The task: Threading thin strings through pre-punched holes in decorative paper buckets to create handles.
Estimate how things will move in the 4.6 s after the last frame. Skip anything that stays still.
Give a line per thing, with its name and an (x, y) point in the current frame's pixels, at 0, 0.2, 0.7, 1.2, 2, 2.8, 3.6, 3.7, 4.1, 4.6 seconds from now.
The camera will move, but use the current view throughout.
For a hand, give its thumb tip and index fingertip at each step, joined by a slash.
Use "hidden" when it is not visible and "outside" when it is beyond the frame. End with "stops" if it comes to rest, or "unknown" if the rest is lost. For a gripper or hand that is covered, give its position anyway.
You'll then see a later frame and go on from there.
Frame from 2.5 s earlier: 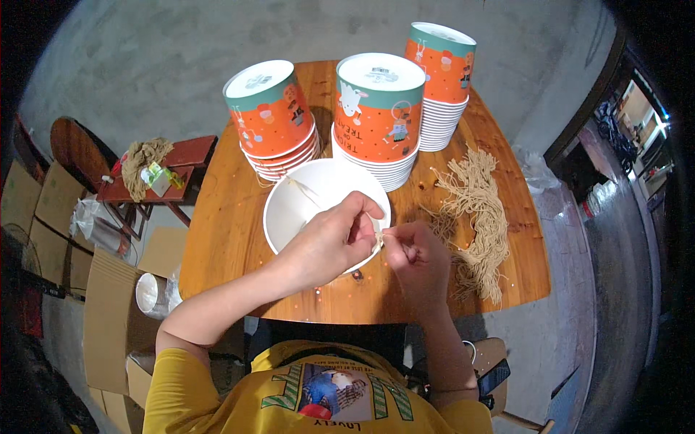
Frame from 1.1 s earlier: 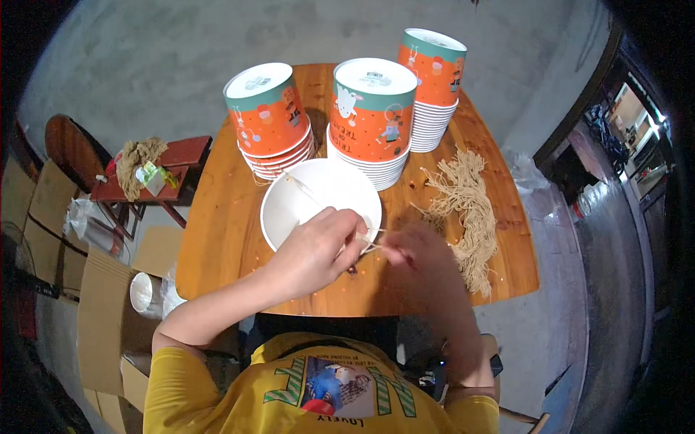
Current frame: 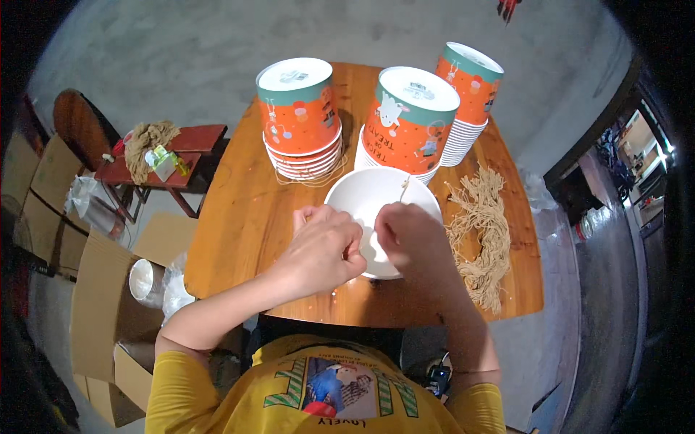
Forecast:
orange and teal paper bucket: (378, 220) (373, 220) (370, 218) (255, 198) (299, 104) stops
orange and teal paper bucket: (410, 122) (410, 122) (410, 122) (410, 122) (410, 122) (413, 122) (454, 64) (457, 68) (501, 59) (530, 200)
orange and teal paper bucket: hidden hidden hidden hidden hidden hidden (408, 114) (413, 118) (420, 88) (438, 158)
thin beige string: (403, 193) (401, 193) (390, 217) hidden hidden hidden hidden hidden hidden hidden
left hand: (352, 255)/(346, 250) (348, 259)/(345, 252) (341, 258)/(343, 252) (205, 114)/(213, 93) outside (350, 263)/(351, 246) (393, 139)/(384, 105) (397, 118)/(371, 87) (383, 117)/(360, 91) (384, 166)/(390, 143)
right hand: (380, 233)/(384, 227) (380, 227)/(384, 224) (398, 210)/(399, 208) (336, 181)/(333, 183) (340, 143)/(337, 148) (432, 97)/(439, 95) (506, 75)/(512, 71) (503, 77)/(509, 73) (577, 92)/(583, 86) (554, 268)/(557, 263)

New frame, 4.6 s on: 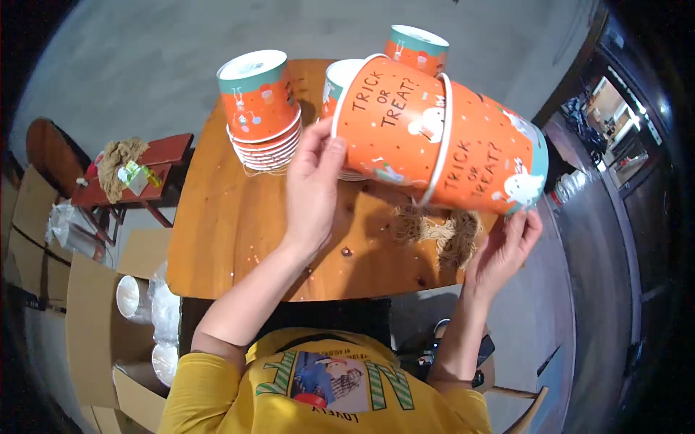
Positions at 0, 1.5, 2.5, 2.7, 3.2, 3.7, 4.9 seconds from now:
orange and teal paper bucket: (484, 150) (350, 194) (350, 194) (350, 194) (350, 194) (350, 194) (340, 189)
orange and teal paper bucket: (389, 123) (220, 191) stops
thin beige string: hidden hidden (473, 168) (467, 187) (410, 251) (354, 268) (365, 237)
left hand: (337, 133)/(341, 114) (257, 332)/(266, 322) (374, 329)/(381, 321) (409, 272)/(415, 250) (381, 287)/(381, 284) (349, 298)/(362, 275) (344, 242)/(360, 223)
right hand: (524, 215)/(526, 210) (435, 237)/(431, 233) (514, 129)/(510, 122) (491, 146)/(480, 137) (442, 203)/(438, 199) (364, 281)/(360, 267) (361, 247)/(376, 246)

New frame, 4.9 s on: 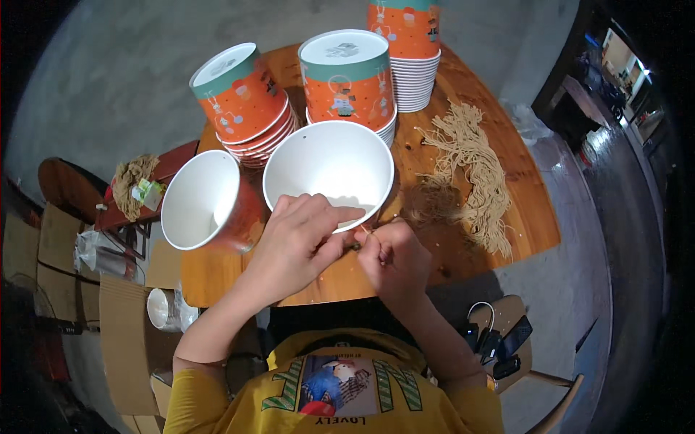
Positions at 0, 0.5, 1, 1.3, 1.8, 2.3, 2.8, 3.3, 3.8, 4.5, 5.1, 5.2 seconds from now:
thin beige string: (366, 230) (365, 227) (367, 224) (368, 222) (371, 218) (363, 211) (382, 195) (386, 197) (396, 206) (400, 201) (367, 216) (384, 210)
left hand: (340, 239)/(356, 216) (342, 239)/(359, 213) (350, 224)/(355, 220) (356, 213)/(347, 213) (367, 198)/(367, 201) (364, 206)/(364, 208) (376, 209)/(376, 214) (376, 200)/(381, 196) (389, 204)/(384, 200) (392, 208)/(387, 212) (387, 206)/(394, 204) (384, 207)/(392, 198)
right hand: (364, 240)/(379, 239) (364, 237)/(377, 234) (359, 236)/(366, 235) (360, 231)/(367, 229) (370, 233)/(375, 229) (367, 216)/(375, 207) (389, 188)/(395, 183) (395, 208)/(400, 200) (400, 196)/(406, 195) (409, 197)/(411, 197) (386, 220)/(390, 215) (388, 221)/(394, 211)

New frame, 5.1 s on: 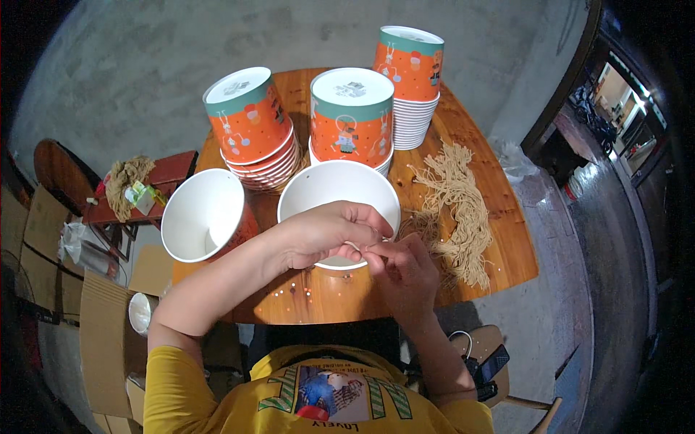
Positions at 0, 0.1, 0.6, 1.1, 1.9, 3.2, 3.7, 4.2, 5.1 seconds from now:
thin beige string: (359, 248) (375, 244) (365, 239) (385, 248) (382, 247) (377, 243) (386, 242) stops
left hand: (378, 241)/(385, 239) (376, 242)/(383, 234) (370, 248)/(386, 227) (368, 247)/(367, 241) (371, 250)/(374, 242) (372, 252)/(378, 235) (378, 251)/(382, 232) (373, 243)/(376, 225) (380, 243)/(378, 227)
right hand: (376, 253)/(381, 249) (378, 254)/(384, 245) (382, 248)/(392, 244) (377, 249)/(388, 248) (381, 253)/(389, 249) (382, 250)/(387, 246) (381, 249)/(391, 246) (385, 248)/(391, 240) (389, 248)/(394, 242)

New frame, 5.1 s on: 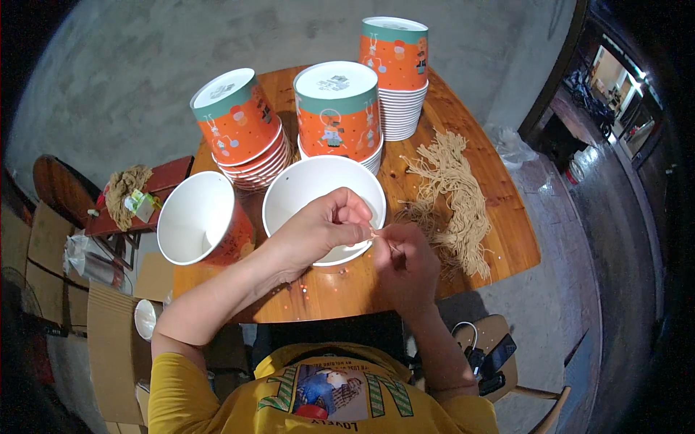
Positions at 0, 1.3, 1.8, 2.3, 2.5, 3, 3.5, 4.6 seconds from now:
orange and teal paper bucket: (324, 208) (323, 209) (325, 211) (322, 211) (330, 215) (336, 217) (336, 215) (328, 217)
thin beige string: (376, 235) (377, 243) (378, 250) (378, 256) (361, 240) (338, 228) stops
left hand: (371, 235)/(368, 219) (360, 238)/(361, 231) (362, 240)/(359, 232) (336, 271)/(332, 262) (328, 275)/(324, 263) (336, 240)/(328, 239) (335, 236)/(324, 238) (320, 274)/(325, 262)
right hand: (381, 241)/(386, 234) (374, 249)/(383, 235) (377, 259)/(385, 248) (404, 255)/(408, 248) (371, 222)/(373, 216) (343, 221)/(349, 218) (344, 210)/(351, 210) (343, 204)/(351, 201)

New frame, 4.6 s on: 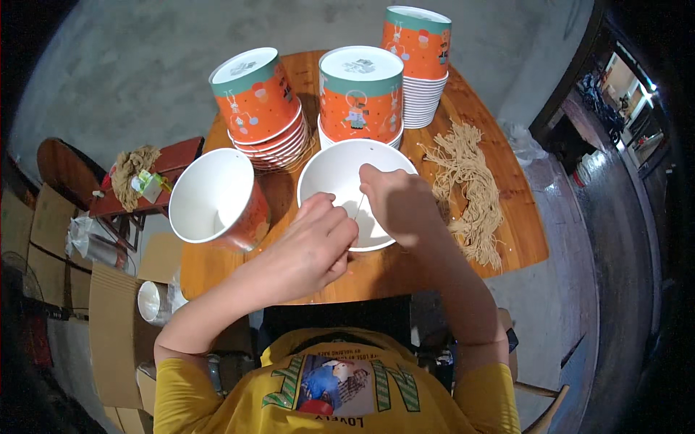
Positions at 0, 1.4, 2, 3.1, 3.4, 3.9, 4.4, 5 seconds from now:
orange and teal paper bucket: (356, 195) (365, 202) (371, 200) (346, 193) (349, 194) (346, 194) (354, 197) (357, 197)
thin beige string: (359, 205) (390, 174) (395, 171) (368, 167) (369, 169) (369, 171) (399, 179) (338, 182)
left hand: (341, 255)/(347, 242) (386, 223)/(375, 228) (427, 217)/(410, 209) (366, 230)/(378, 203) (371, 234)/(383, 208) (386, 218)/(377, 218) (395, 209)/(395, 207) (407, 215)/(407, 215)
right hand: (364, 186)/(372, 183) (444, 146)/(432, 145) (436, 206)/(425, 208) (393, 222)/(402, 220) (394, 224)/(403, 222) (397, 225)/(402, 224) (406, 231)/(410, 231) (403, 211)/(404, 206)

